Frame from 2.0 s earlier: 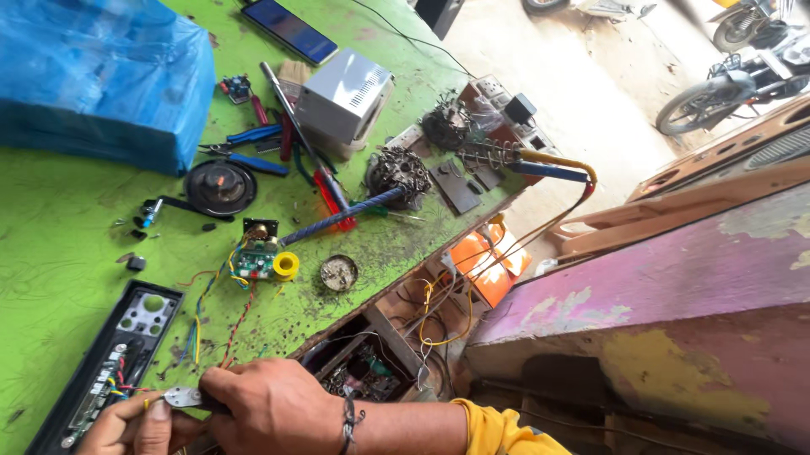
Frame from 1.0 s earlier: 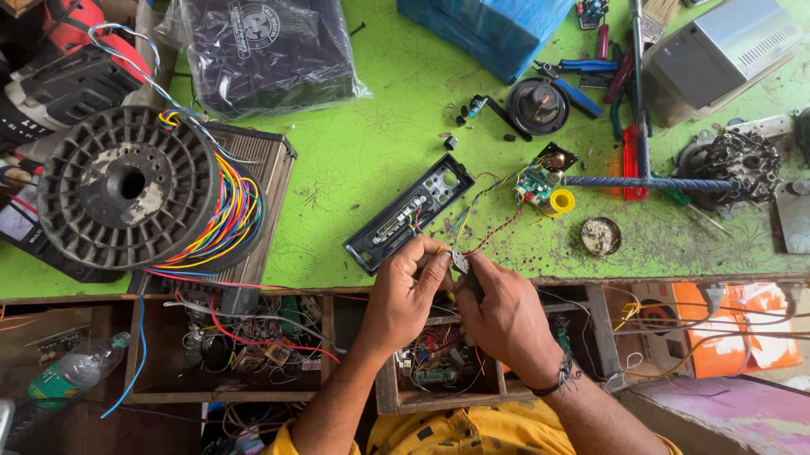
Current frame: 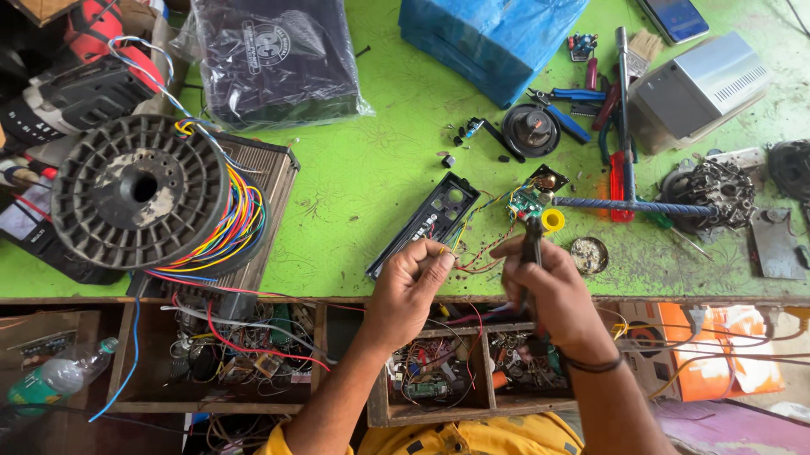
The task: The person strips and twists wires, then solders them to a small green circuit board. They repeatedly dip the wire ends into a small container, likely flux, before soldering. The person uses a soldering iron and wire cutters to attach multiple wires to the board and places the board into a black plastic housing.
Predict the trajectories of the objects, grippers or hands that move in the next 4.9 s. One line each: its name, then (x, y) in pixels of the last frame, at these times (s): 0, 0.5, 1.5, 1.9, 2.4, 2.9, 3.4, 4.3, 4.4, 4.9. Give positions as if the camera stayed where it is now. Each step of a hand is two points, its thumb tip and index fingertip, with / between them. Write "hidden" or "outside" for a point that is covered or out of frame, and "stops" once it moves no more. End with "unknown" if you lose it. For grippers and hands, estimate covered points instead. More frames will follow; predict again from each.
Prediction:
wire cutters: (533, 250) (570, 219) (640, 160) stops
small round flux tin: (587, 255) (587, 255) (474, 279) (470, 282) (467, 286) (471, 277) (468, 282) (470, 277) (471, 277) (575, 246)
thin yellow connecting wire: (458, 235) (438, 247) (457, 252) (456, 251) (455, 252) (457, 248) (458, 249) (460, 250) stops
left hand: (451, 258)/(456, 269) (457, 260)/(459, 249) (448, 277)/(443, 282) (448, 274)/(440, 270) (449, 274)/(440, 269) (448, 272)/(447, 281) (448, 271)/(445, 282) (457, 277)/(453, 287) (458, 276)/(453, 286) (483, 282)/(478, 282)
right hand: (514, 265)/(500, 252) (609, 155)/(625, 138) (475, 309)/(490, 248) (466, 320)/(483, 255) (467, 321)/(481, 262) (478, 305)/(484, 255) (478, 311)/(478, 259) (482, 301)/(483, 252) (484, 301)/(483, 253) (580, 257)/(614, 225)

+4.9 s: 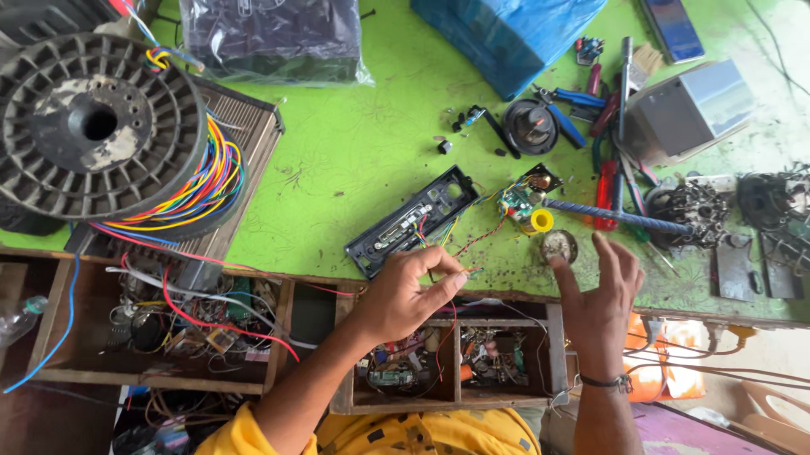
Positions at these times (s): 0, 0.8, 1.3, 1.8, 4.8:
small green circuit board: (521, 197) (496, 208) (455, 238) (450, 243) (438, 250)
thin yellow connecting wire: (447, 238) (382, 202) (386, 202) (383, 205) (395, 208)
left hand: (462, 277)/(456, 276) (383, 227)/(384, 233) (425, 234)/(426, 236) (414, 249)/(411, 252) (405, 250)/(392, 254)
right hand: (555, 261)/(592, 234) (507, 186)/(495, 176) (461, 249)/(464, 208) (463, 225)/(448, 217) (779, 415)/(752, 397)

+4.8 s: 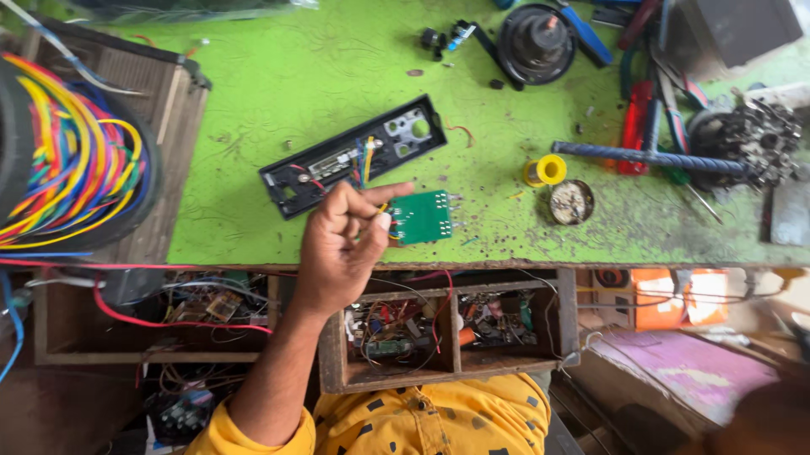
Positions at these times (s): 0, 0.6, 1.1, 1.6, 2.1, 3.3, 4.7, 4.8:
blue-handled soldering iron: hidden (702, 281) (698, 274) (697, 274) (697, 273) (554, 285) (558, 240) (517, 203)
left hand: (385, 218)/(371, 223) (395, 220)/(379, 225) (400, 222)/(385, 225) (401, 223)/(386, 226) (402, 225)/(386, 229) (406, 216)/(388, 222) (404, 216)/(405, 214) (404, 216)/(408, 212)
right hand: outside/(794, 351) (781, 319)/(735, 304) (765, 292)/(757, 285) (763, 294)/(754, 286) (757, 291)/(750, 284) (593, 310)/(598, 296) (525, 266)/(529, 257) (474, 252)/(470, 233)

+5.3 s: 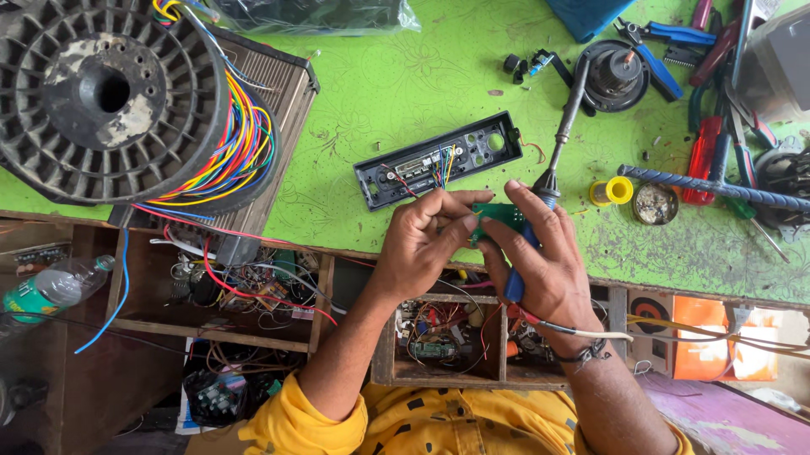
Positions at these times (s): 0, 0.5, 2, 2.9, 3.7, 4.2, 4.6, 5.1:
blue-handled soldering iron: (544, 196) (713, 318) (631, 291) (623, 290) (621, 290) (620, 291) (618, 291) (637, 295)
right hand: (485, 245)/(488, 220) (757, 354)/(735, 317) (676, 320)/(673, 301) (669, 314)/(667, 300) (662, 310)/(661, 298) (659, 315)/(659, 301) (657, 313)/(657, 299) (682, 325)/(683, 296)

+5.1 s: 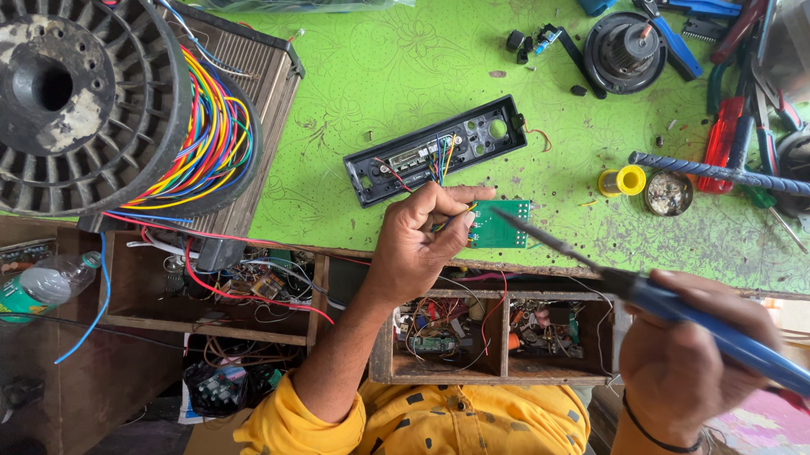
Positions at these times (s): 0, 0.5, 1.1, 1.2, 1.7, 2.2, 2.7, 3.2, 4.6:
blue-handled soldering iron: (648, 293) (546, 169) (537, 163) (537, 162) (730, 278) (679, 271) (672, 287) (633, 229) (567, 164)
left hand: (469, 220)/(464, 221) (472, 215)/(474, 210) (478, 218)/(479, 210) (477, 218)/(477, 213) (475, 224)/(465, 226) (482, 224)/(476, 218) (479, 220)/(486, 202) (480, 209)/(484, 207) (475, 218)/(473, 216)
right hand: (697, 326)/(698, 295) (513, 251)/(486, 210) (503, 239)/(487, 207) (505, 238)/(490, 207) (766, 323)/(761, 278) (736, 310)/(747, 297) (729, 332)/(747, 310) (570, 284)/(591, 253) (503, 245)/(506, 177)

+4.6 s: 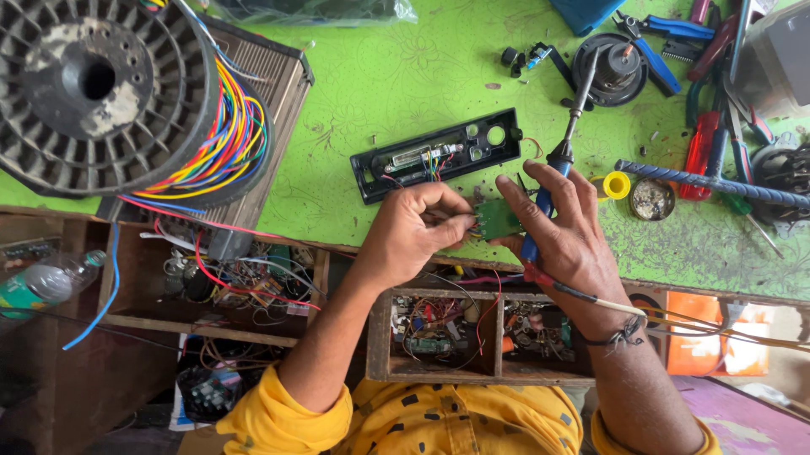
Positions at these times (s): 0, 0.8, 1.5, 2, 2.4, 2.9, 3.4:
small green circuit board: (500, 217) (510, 211) (509, 210) (509, 209) (511, 208) stops
blue-handled soldering iron: (557, 171) outside (765, 301) (761, 298) (777, 304) (640, 274) (639, 271)
right hand: (497, 247)/(500, 182) outside (808, 334)/outside (803, 328)/outside outside (690, 305)/(710, 277) (687, 298)/(701, 273)

